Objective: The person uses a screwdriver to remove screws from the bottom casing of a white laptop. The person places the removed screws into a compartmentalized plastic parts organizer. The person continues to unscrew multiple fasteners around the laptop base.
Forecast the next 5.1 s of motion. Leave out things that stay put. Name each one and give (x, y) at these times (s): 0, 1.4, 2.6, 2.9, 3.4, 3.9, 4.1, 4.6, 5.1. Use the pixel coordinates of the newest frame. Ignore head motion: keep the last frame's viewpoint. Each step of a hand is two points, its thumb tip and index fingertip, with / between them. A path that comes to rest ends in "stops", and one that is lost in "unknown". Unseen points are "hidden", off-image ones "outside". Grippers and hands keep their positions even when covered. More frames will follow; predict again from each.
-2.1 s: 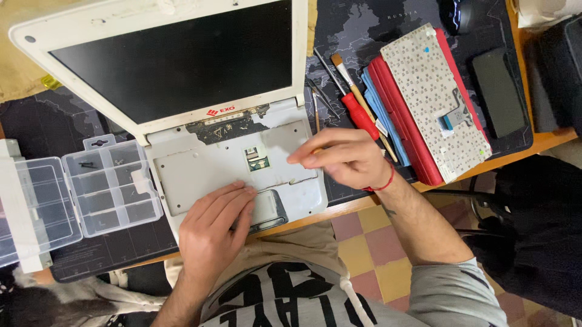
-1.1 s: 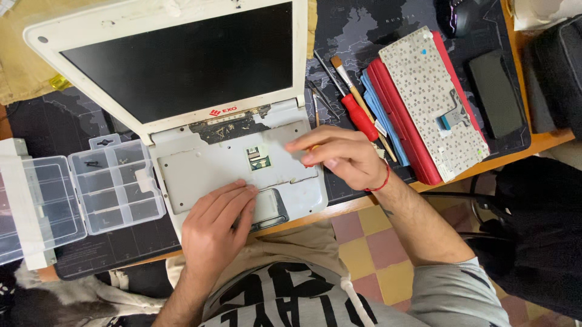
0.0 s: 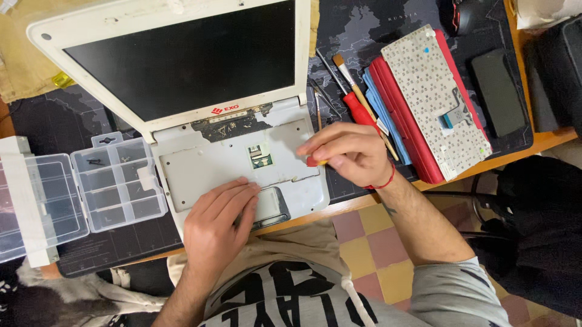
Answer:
right hand: (329, 158)/(313, 156) (317, 173)/(318, 158) (318, 174)/(316, 161) (322, 171)/(310, 160) (317, 170)/(313, 161) (323, 158)/(313, 144) (321, 157)/(310, 146) (317, 161)/(311, 148) (323, 167)/(313, 157)

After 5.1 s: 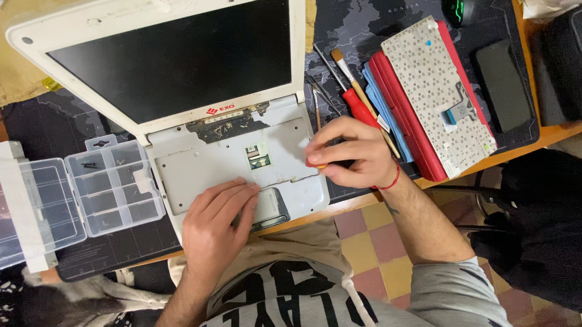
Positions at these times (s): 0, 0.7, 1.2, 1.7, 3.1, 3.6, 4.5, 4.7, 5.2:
right hand: (321, 168)/(311, 158) (318, 163)/(310, 159) (328, 158)/(306, 148) (327, 173)/(305, 158) (324, 162)/(315, 146) (322, 161)/(313, 146) (322, 161)/(311, 150) (323, 161)/(313, 149) (329, 159)/(311, 154)

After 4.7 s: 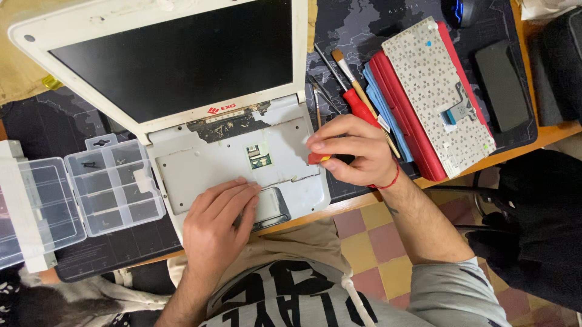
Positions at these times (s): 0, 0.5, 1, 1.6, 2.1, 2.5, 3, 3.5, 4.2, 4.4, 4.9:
right hand: (324, 161)/(314, 148) (330, 159)/(312, 154) (335, 167)/(312, 168) (318, 190)/(318, 167) (318, 167)/(313, 167) (324, 166)/(313, 170) (340, 165)/(312, 169) (323, 187)/(311, 167) (330, 159)/(304, 162) (313, 176)/(309, 163) (318, 167)/(312, 151)

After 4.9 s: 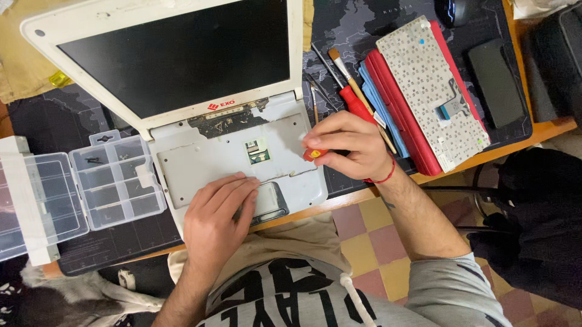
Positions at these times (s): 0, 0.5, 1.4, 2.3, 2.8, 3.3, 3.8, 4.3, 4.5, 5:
right hand: (315, 160)/(309, 144) (313, 160)/(305, 146) (322, 161)/(309, 157) (306, 170)/(301, 164) (310, 177)/(311, 166) (310, 169)/(307, 157) (309, 173)/(309, 168) (307, 164)/(303, 167) (321, 156)/(303, 161) (302, 171)/(298, 158)

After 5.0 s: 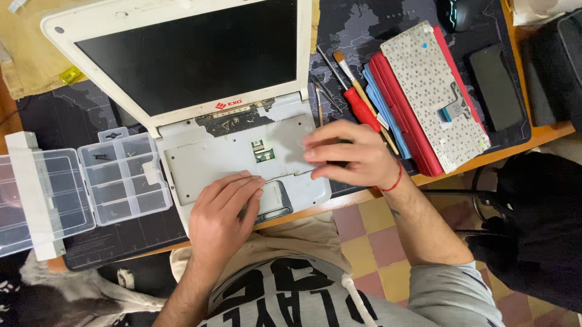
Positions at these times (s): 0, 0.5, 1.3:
right hand: (308, 170)/(304, 156) (320, 153)/(318, 138) (318, 153)/(316, 137)

